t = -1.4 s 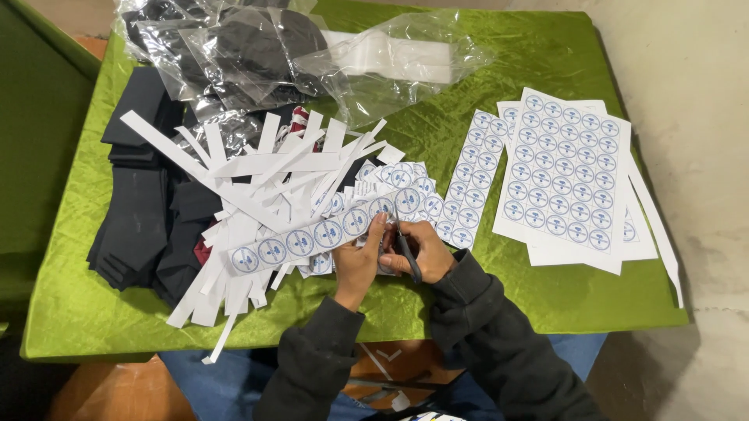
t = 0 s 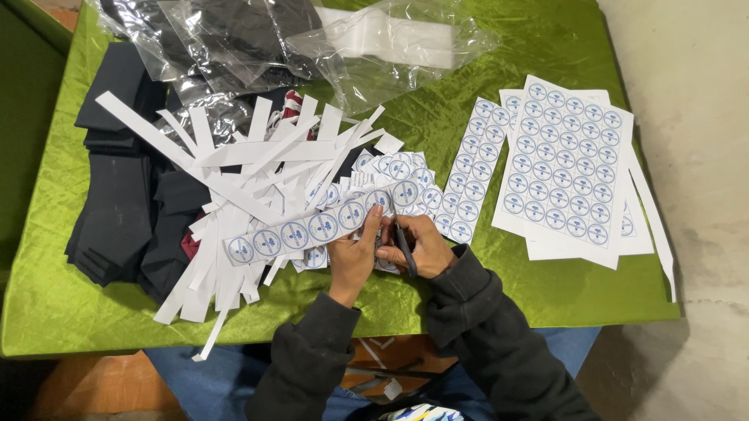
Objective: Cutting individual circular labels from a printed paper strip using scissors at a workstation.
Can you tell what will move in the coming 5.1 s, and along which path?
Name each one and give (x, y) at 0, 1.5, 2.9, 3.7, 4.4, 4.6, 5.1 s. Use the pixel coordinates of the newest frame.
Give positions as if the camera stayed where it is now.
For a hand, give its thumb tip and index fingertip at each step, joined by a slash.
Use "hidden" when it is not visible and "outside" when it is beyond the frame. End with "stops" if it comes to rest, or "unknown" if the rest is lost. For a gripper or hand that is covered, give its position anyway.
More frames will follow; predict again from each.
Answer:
black-handled scissors: (400, 237) (424, 215) (403, 236) stops
paper strip of round blue labels: (323, 226) (321, 231) (332, 230) (336, 227) (342, 229) (338, 228) (336, 223)
left hand: (382, 205)/(387, 215) (396, 214)/(385, 200) (380, 209)/(383, 222) (382, 210)/(383, 218) stops
right hand: (374, 250)/(381, 243) (395, 218)/(400, 218) (377, 257)/(381, 244) (373, 255)/(383, 247) (374, 259)/(382, 247) (374, 255)/(384, 245) (372, 252)/(387, 242)

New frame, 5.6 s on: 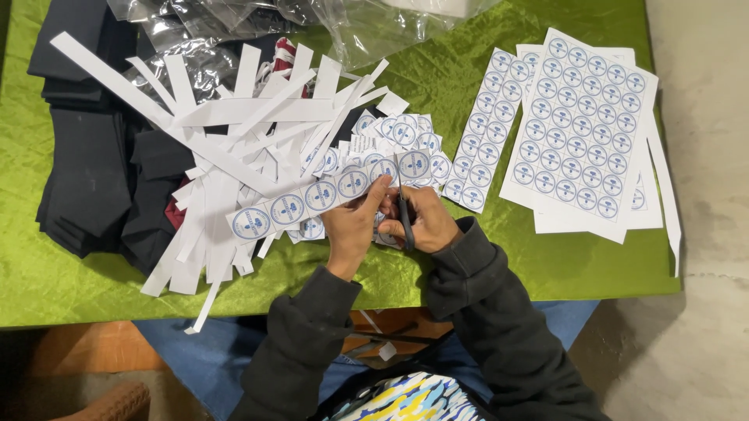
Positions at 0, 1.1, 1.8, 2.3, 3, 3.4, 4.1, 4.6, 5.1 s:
black-handled scissors: (403, 207) (407, 212) (406, 212) (403, 209) (403, 207) (417, 193) (404, 215) stops
paper strip of round blue labels: (335, 192) (337, 189) (354, 191) (350, 188) (352, 187) (336, 192) (346, 184) (358, 179) (368, 184)
left hand: (385, 184)/(384, 190) (367, 177)/(383, 201) (389, 178)/(392, 197) (383, 183)/(390, 198) (385, 182)/(392, 196) (388, 183)/(396, 198) (369, 176)/(382, 201) (362, 189)/(371, 196) (393, 185)/(378, 173)
right hand: (371, 224)/(387, 216) (377, 231)/(382, 217) (374, 228)/(386, 219) (369, 222)/(388, 216) (370, 221)/(389, 217) (385, 201)/(394, 203) (376, 233)/(381, 219) (371, 234)/(382, 223) (378, 231)/(386, 221)

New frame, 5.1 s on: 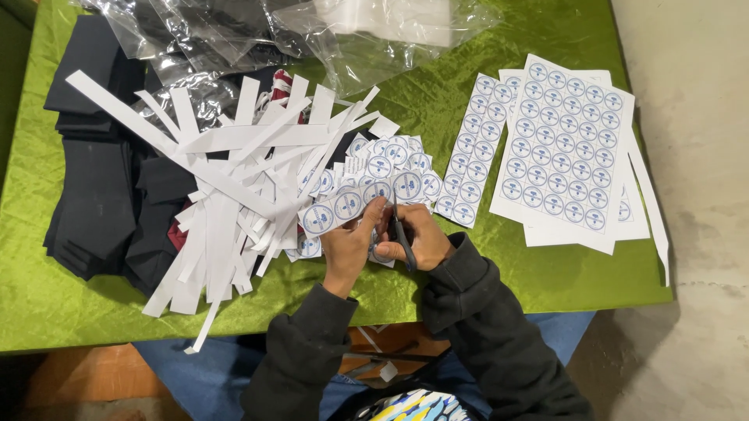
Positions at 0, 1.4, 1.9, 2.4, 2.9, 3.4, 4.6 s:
black-handled scissors: (397, 228) (395, 224) (399, 218) (426, 199) (396, 236) (398, 231) (397, 224)
paper strip of round blue labels: (362, 202) (360, 203) (341, 205) (361, 195) (377, 192) (381, 197) (383, 196)
left hand: (385, 203)/(371, 192) (378, 207)/(377, 224) (376, 210)/(373, 216) (358, 194)/(369, 204) (361, 204)/(374, 227) (378, 195)/(378, 221) (384, 199)/(380, 215)
right hand: (372, 247)/(381, 238) (369, 245)/(388, 237) (371, 235)/(385, 230) (398, 202)/(403, 206) (366, 258)/(370, 229) (373, 257)/(374, 235) (368, 248)/(377, 236)

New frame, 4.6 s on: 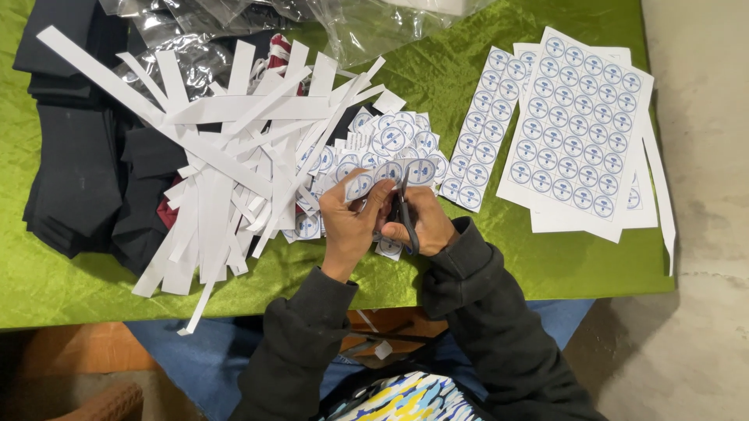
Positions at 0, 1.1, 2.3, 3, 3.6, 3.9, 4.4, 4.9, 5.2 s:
paper strip of round blue labels: (389, 177) (369, 179) (387, 169) (391, 174) (399, 179) (398, 178) (397, 177) (392, 175) (382, 178)
left hand: (389, 180)/(385, 198) (383, 181)/(382, 189) (367, 171)/(375, 194) (378, 175)/(379, 194) (384, 178)/(382, 198) (385, 180)/(384, 197) (382, 178)/(384, 193) stops
right hand: (370, 232)/(380, 219) (370, 225)/(386, 217) (370, 229)/(377, 216) (375, 238)/(382, 225) (380, 245)/(382, 227) (379, 239)/(384, 226) (371, 232)/(383, 223) stops

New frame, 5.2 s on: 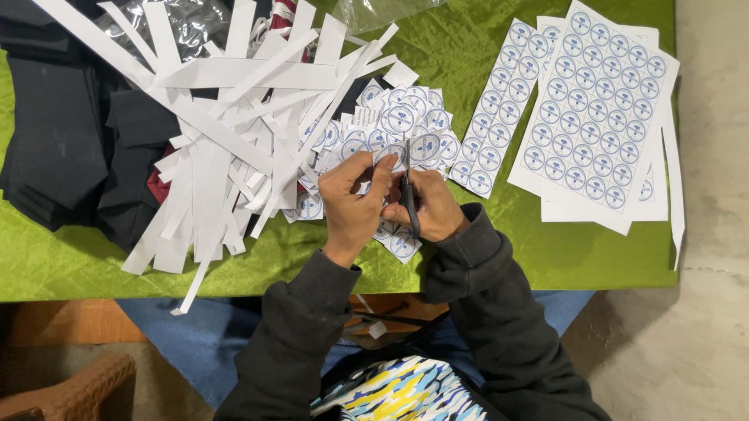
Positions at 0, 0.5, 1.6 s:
black-handled scissors: (407, 189) (406, 188) (421, 175)
left hand: (388, 156)/(388, 176) (385, 154)/(384, 177) (376, 145)/(380, 173)
right hand: (375, 210)/(393, 200) (377, 208)/(398, 203) (381, 192)/(401, 192)

